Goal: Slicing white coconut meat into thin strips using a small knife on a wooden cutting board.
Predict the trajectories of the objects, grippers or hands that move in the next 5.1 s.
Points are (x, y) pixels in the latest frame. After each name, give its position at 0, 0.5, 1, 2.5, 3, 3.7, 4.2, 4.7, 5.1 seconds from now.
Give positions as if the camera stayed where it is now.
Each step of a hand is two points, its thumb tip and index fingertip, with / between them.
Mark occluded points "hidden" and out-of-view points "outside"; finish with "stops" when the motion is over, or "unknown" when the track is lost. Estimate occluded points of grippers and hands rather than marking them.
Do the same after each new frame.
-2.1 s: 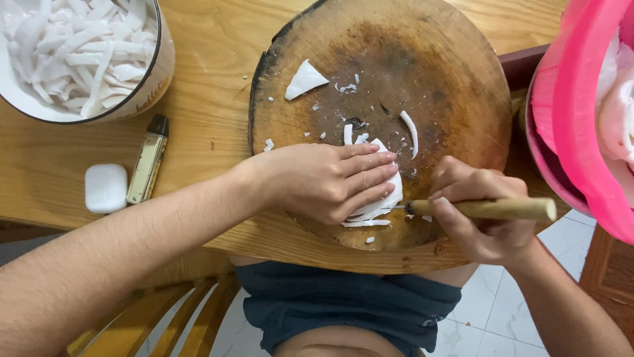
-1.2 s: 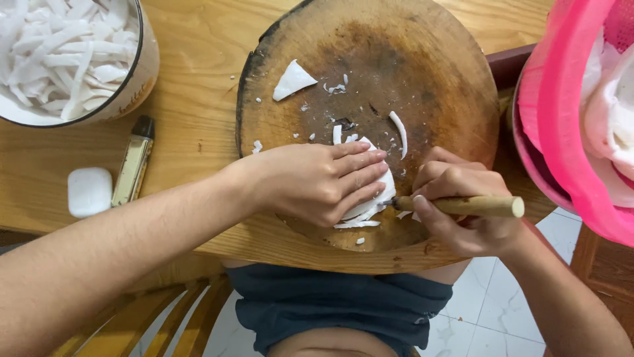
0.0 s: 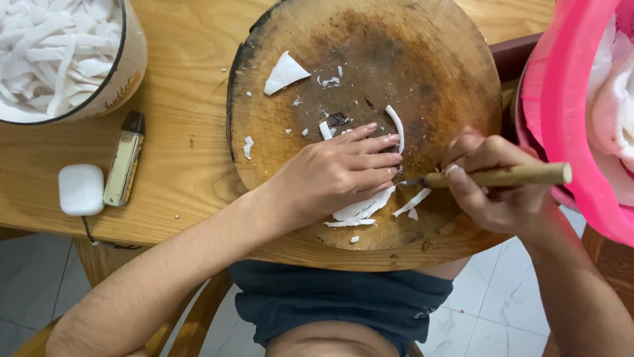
small knife with wooden handle: (485, 178) (456, 214) (476, 213) (449, 189) (470, 185) (448, 224) (472, 224) (421, 212) (422, 191)
large slab of white coconut meat: (367, 191) (360, 190) (358, 189) (358, 190) (359, 189) (357, 188) stops
ragged white coconut strip: hidden hidden hidden hidden (362, 214) (365, 211) (372, 236) stops
left hand: (389, 186)/(395, 177) (383, 186)/(387, 180) (381, 185)/(388, 180) (382, 183)/(392, 169) (383, 179)/(391, 167) stops
right hand: (450, 173)/(466, 175) (421, 207)/(426, 207) (441, 205)/(456, 209) (401, 184)/(425, 193) (430, 178)/(447, 184) (414, 212)/(420, 212) (436, 209)/(445, 215) (386, 206)/(392, 207) (381, 192)/(395, 192)

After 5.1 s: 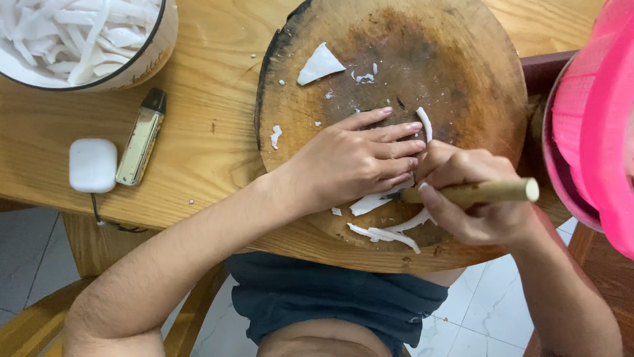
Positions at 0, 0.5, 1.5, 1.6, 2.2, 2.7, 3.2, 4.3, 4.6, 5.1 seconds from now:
small knife with wooden handle: (464, 193) (485, 183) (509, 187) (509, 192) (513, 234) (463, 211) (473, 187) (503, 186) (497, 205) (476, 234)
right hand: (420, 192)/(433, 193) (442, 180)/(453, 185) (469, 177)/(484, 181) (474, 179)/(492, 187) (481, 215)/(490, 217) (425, 202)/(428, 206) (433, 183)/(446, 185) (465, 173)/(483, 176) (471, 191)/(484, 191) (447, 218)/(454, 218)

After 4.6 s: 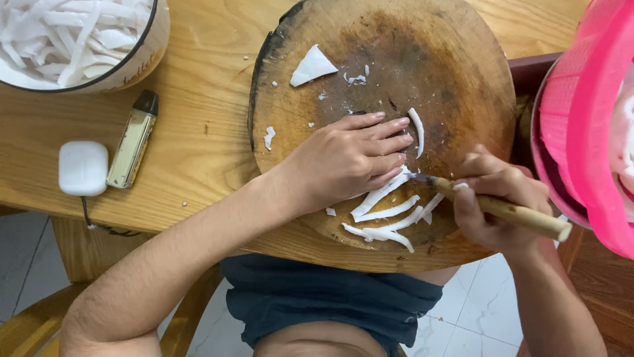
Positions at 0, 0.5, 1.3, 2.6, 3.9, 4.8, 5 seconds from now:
small knife with wooden handle: (487, 203) (468, 232) (475, 248) (447, 231) (437, 184) (452, 176) (454, 173)
thin white coconut strip: hidden (396, 184) (407, 207) (395, 205) stops
right hand: (462, 190)/(474, 190) (440, 217)/(446, 216) (441, 231)/(452, 233) (415, 217)/(421, 220) (411, 199)/(412, 190) (406, 182)/(428, 181) (406, 179)/(435, 180)

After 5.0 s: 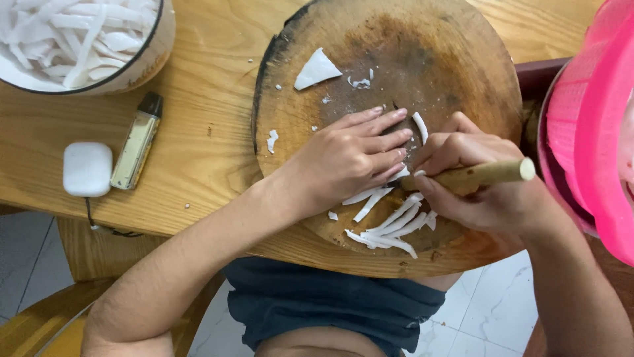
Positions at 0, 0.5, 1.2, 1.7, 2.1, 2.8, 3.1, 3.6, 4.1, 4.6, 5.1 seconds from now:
small knife with wooden handle: (461, 178) (477, 185) (494, 173) (495, 165) (492, 139) (495, 132) (501, 134) (485, 137) (495, 138) (480, 157) (461, 158)
long white coconut strip: (373, 201) (373, 201) (373, 201) (373, 201) (373, 201) (373, 201) (373, 201) (373, 201) (373, 201) (385, 206) (389, 212)
left hand: (401, 168)/(409, 155) (399, 170)/(408, 156) (401, 168)/(410, 154) (402, 171)/(406, 161) (403, 171)/(404, 164) (402, 172)/(407, 163) (400, 169)/(401, 165) (401, 173)/(402, 165) (401, 170)/(405, 164) (395, 170)/(404, 161) (394, 164)/(404, 142)
right hand: (411, 183)/(441, 185) (428, 182)/(449, 183) (450, 170)/(469, 167) (452, 166)/(470, 159) (453, 147)/(480, 131) (461, 132)/(484, 133) (474, 126)/(490, 128) (452, 136)/(476, 135) (470, 136)/(487, 133) (448, 161)/(466, 163) (440, 162)/(461, 158)

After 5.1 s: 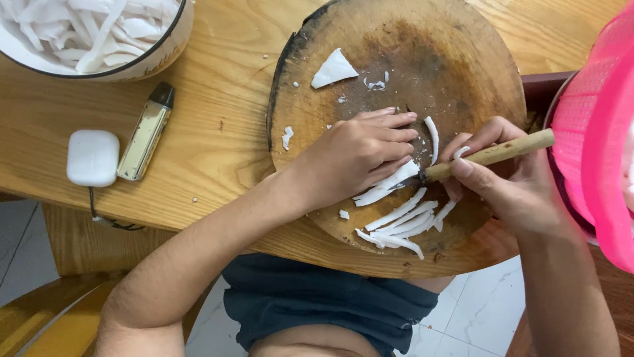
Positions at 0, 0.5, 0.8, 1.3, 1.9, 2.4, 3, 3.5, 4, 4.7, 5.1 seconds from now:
small knife with wooden handle: (475, 161) (466, 163) (472, 158) (487, 145) (502, 137) (490, 134) (482, 135) (492, 132) (503, 131) (480, 142) (485, 142)
left hand: (408, 164)/(419, 143) (405, 166)/(413, 158) (409, 168)/(407, 163) (410, 165)/(412, 162) (411, 167)/(411, 162) (409, 165)/(408, 162) (410, 164)/(413, 159) stops
right hand: (455, 163)/(474, 161) (442, 171)/(452, 162) (446, 165)/(460, 160) (459, 149)/(476, 147) (476, 141)/(485, 139) (471, 138)/(478, 137) (463, 141)/(461, 144) (464, 138)/(470, 141) (478, 131)/(489, 135) (454, 144)/(460, 153) (460, 145)/(467, 151)

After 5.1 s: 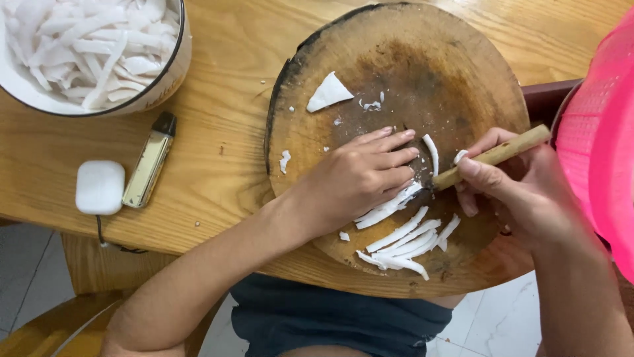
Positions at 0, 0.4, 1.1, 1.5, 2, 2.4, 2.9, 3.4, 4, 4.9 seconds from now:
small knife with wooden handle: (482, 161) (464, 172) (462, 169) (488, 156) (497, 148) (475, 162) (475, 176) (460, 180) (453, 173) (455, 196)
right hand: (457, 165)/(465, 169) (438, 178)/(446, 176) (432, 179)/(442, 176) (458, 161)/(466, 162) (473, 148)/(481, 151) (448, 164)/(454, 179) (452, 180)/(461, 179) (441, 183)/(450, 180) (431, 177)/(439, 178) (431, 203)/(436, 200)

